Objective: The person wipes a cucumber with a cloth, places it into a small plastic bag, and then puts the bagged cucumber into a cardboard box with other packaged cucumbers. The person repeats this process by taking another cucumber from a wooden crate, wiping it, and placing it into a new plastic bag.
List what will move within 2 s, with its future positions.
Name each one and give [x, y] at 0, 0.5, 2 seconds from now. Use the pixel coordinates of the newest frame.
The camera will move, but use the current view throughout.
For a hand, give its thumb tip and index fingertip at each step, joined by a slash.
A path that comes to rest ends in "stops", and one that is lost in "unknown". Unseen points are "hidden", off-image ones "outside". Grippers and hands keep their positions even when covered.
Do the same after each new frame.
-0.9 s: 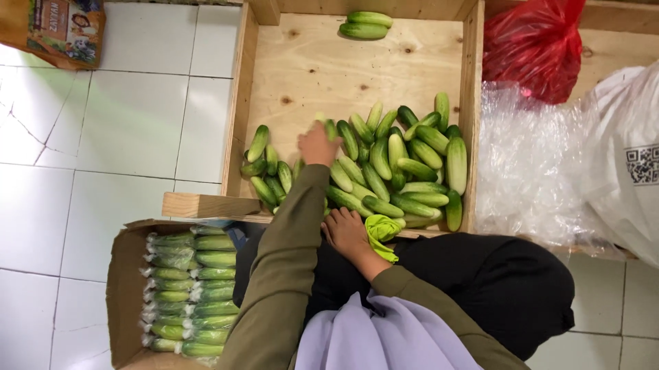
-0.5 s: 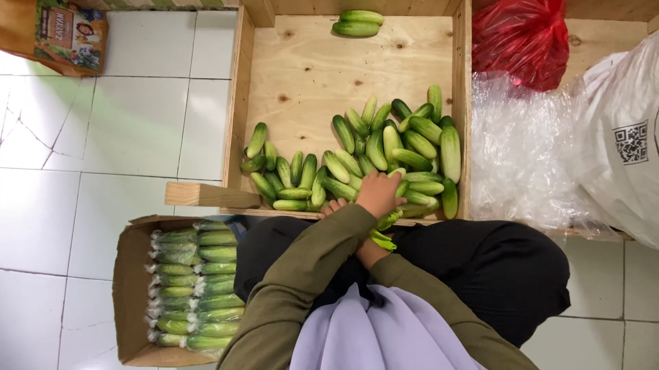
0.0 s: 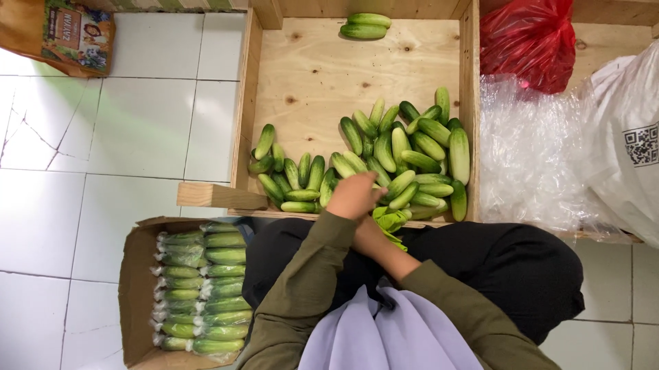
left hand: [386, 190]/[377, 179] [365, 175]/[354, 169] [353, 164]/[341, 160]
right hand: [347, 195]/[352, 199] [356, 127]/[385, 107] [359, 128]/[359, 111]

